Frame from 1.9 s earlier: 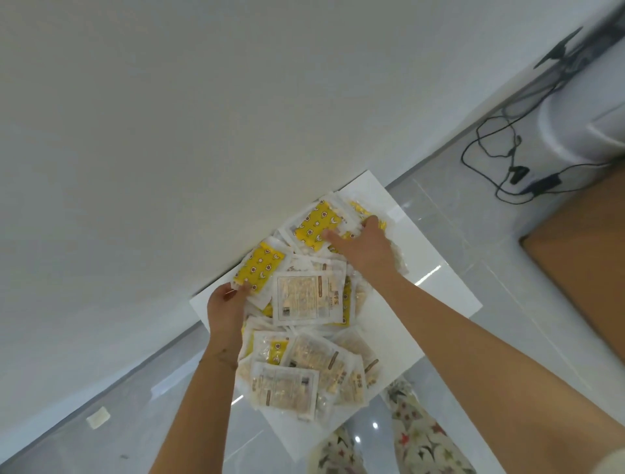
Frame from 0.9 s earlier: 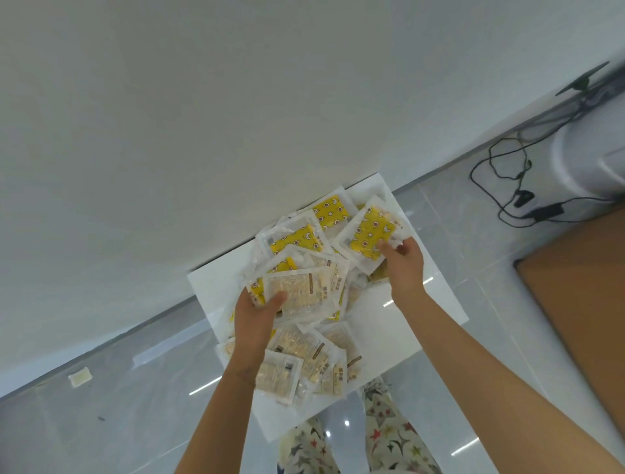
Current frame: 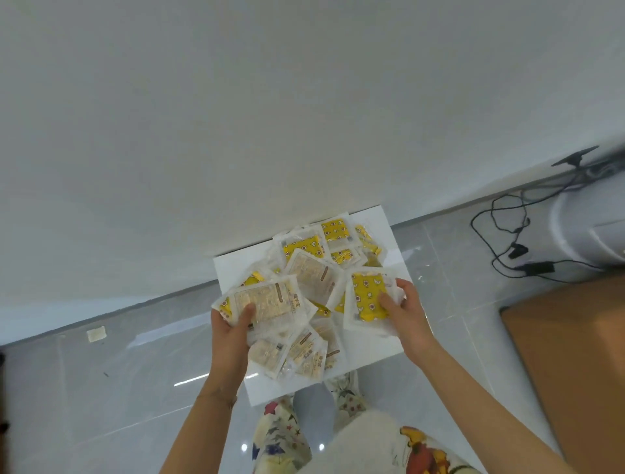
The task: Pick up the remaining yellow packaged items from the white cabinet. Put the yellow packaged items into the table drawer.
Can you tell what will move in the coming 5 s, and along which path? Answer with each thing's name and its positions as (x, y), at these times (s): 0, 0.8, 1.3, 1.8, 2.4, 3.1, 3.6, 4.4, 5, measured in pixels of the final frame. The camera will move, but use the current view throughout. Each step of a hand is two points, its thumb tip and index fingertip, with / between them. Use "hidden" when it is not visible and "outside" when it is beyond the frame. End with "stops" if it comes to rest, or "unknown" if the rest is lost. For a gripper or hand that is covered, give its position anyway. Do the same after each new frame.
bunch of yellow and white packets: (264, 305) outside outside outside hidden outside outside outside hidden
bunch of yellow and white packets: (369, 298) outside outside outside hidden outside outside outside hidden
left hand: (253, 305)/(243, 294) outside outside outside unknown
right hand: (379, 293)/(386, 281) outside outside outside unknown

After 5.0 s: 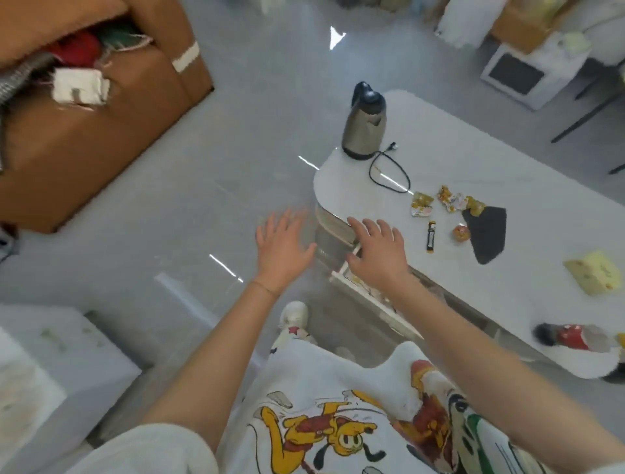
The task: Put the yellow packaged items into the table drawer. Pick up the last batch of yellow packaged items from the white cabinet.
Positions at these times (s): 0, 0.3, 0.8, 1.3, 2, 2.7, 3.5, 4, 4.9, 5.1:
bunch of yellow and white packets: hidden hidden hidden hidden outside (12, 422) (3, 436) outside outside outside
left hand: (312, 245)/(301, 208) (175, 257)/(148, 227) outside outside outside (2, 429)/outside outside outside outside outside
right hand: (349, 251)/(352, 216) (211, 248)/(206, 210) outside outside outside outside outside outside outside outside

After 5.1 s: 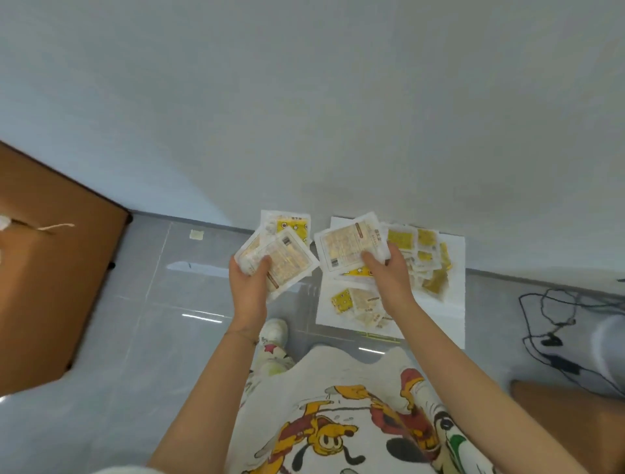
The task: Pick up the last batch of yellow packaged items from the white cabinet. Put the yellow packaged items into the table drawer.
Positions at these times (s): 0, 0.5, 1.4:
bunch of yellow and white packets: (279, 256) (141, 338) outside
bunch of yellow and white packets: (353, 246) (217, 289) outside
left hand: (268, 255)/(252, 248) (129, 347)/(113, 343) outside
right hand: (365, 251)/(370, 239) (225, 290)/(230, 276) outside

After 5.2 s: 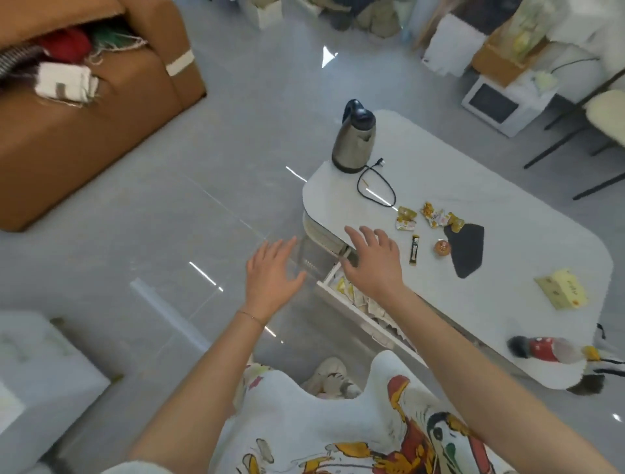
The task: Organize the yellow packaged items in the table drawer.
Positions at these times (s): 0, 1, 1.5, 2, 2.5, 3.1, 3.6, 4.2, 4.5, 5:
left hand: (305, 271)/(292, 239) outside outside outside outside outside outside outside outside outside
right hand: (345, 257)/(350, 226) (2, 278)/outside outside outside outside outside outside outside outside outside

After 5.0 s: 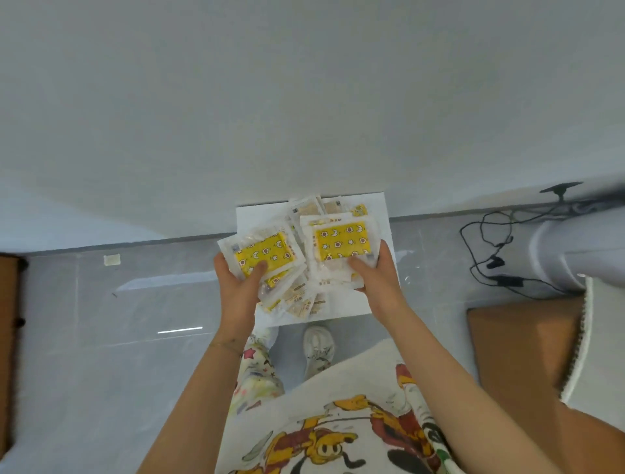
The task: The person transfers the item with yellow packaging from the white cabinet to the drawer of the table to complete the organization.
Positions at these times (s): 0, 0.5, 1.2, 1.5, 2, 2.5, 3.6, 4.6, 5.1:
bunch of yellow and white packets: (264, 257) (149, 323) outside outside outside outside outside outside outside
bunch of yellow and white packets: (341, 245) (245, 269) outside outside outside outside outside outside outside
left hand: (264, 262)/(241, 247) (155, 327)/(112, 318) outside outside outside outside outside outside outside
right hand: (347, 258)/(361, 238) (261, 278)/(264, 250) outside outside outside outside outside outside outside

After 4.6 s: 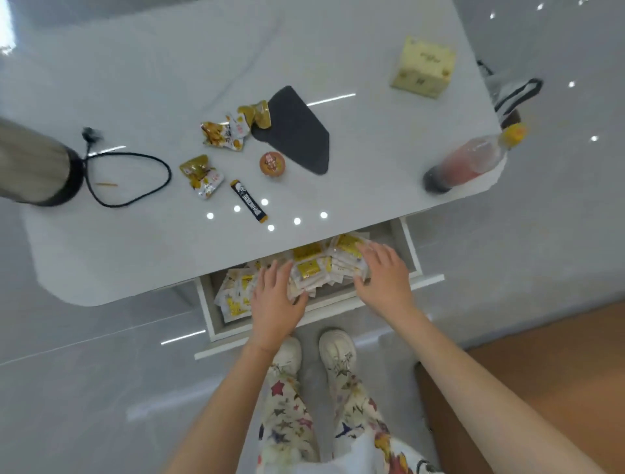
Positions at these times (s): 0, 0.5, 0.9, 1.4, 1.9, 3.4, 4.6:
left hand: (306, 289)/(290, 260) (267, 356)/(222, 301) outside outside unknown
right hand: (355, 276)/(360, 244) (350, 318)/(345, 246) (206, 465)/(159, 374) outside unknown

